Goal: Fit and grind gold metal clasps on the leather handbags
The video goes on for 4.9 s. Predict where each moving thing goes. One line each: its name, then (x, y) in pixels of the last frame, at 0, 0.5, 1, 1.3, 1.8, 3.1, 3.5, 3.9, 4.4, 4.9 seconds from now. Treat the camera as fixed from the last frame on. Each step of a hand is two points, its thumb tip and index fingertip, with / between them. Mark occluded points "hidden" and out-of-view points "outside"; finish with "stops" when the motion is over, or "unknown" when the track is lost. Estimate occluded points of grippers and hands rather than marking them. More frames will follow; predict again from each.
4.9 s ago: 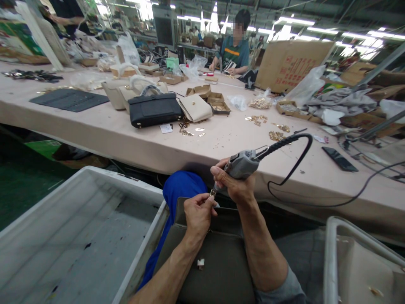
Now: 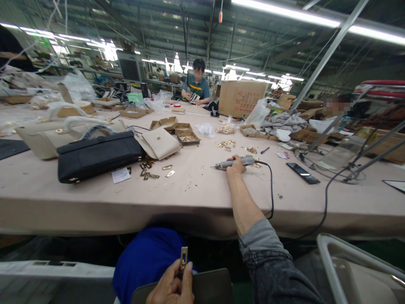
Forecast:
grey electric rotary tool: (236, 163) (236, 163) (240, 164) (247, 188) (241, 262) (201, 252) (191, 264) (297, 276) (301, 238) (274, 196)
gold metal clasp: hidden hidden hidden (185, 260) (187, 267) (182, 276) (185, 270) (187, 264) (189, 273) (190, 269)
right hand: (237, 154)/(238, 159) (236, 155)/(239, 159) (239, 154)/(242, 160) (244, 172)/(248, 177) (220, 245)/(229, 239) (166, 266)/(177, 255) (150, 298)/(164, 284) (256, 275)/(263, 264) (305, 221)/(301, 223) (271, 178)/(275, 183)

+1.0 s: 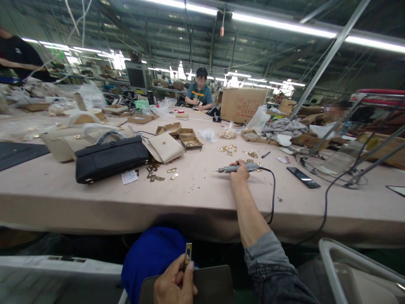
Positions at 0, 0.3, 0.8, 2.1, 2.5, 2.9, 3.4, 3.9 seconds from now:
grey electric rotary tool: (240, 168) (246, 190) (238, 252) (203, 243) (195, 253) (276, 251) (287, 228) (268, 196)
gold metal clasp: hidden (188, 257) (190, 263) (186, 270) (188, 265) (190, 260) (192, 267) (193, 264)
right hand: (240, 158)/(242, 164) (243, 175)/(247, 179) (220, 237)/(228, 233) (173, 254)/(182, 246) (161, 279)/(172, 270) (246, 252)/(252, 244) (288, 213)/(288, 216) (265, 180)/(269, 184)

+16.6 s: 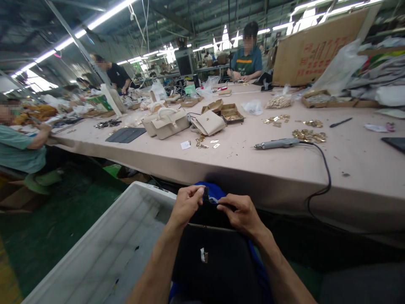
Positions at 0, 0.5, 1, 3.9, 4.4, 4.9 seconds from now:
black leather handbag: (212, 253) (215, 246) (213, 243) hidden (224, 260) (224, 263)
left hand: (206, 189)/(207, 188) (213, 194)/(211, 189) (204, 180)/(197, 177) unknown
right hand: (221, 206)/(218, 205) (223, 200)/(222, 199) (221, 199)/(220, 198) (346, 155)/(344, 152) (225, 201)/(225, 199) (222, 202)/(222, 203)

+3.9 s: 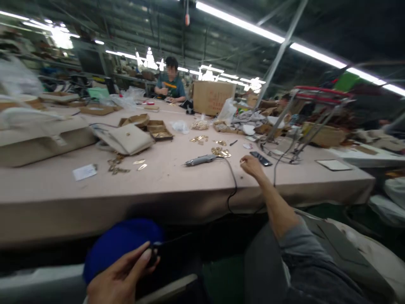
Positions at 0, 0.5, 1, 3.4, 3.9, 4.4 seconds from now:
gold metal clasp: hidden (161, 251) (158, 259) hidden hidden hidden
right hand: (243, 166)/(241, 164) (156, 249)/(156, 245) (152, 252)/(154, 251) unknown

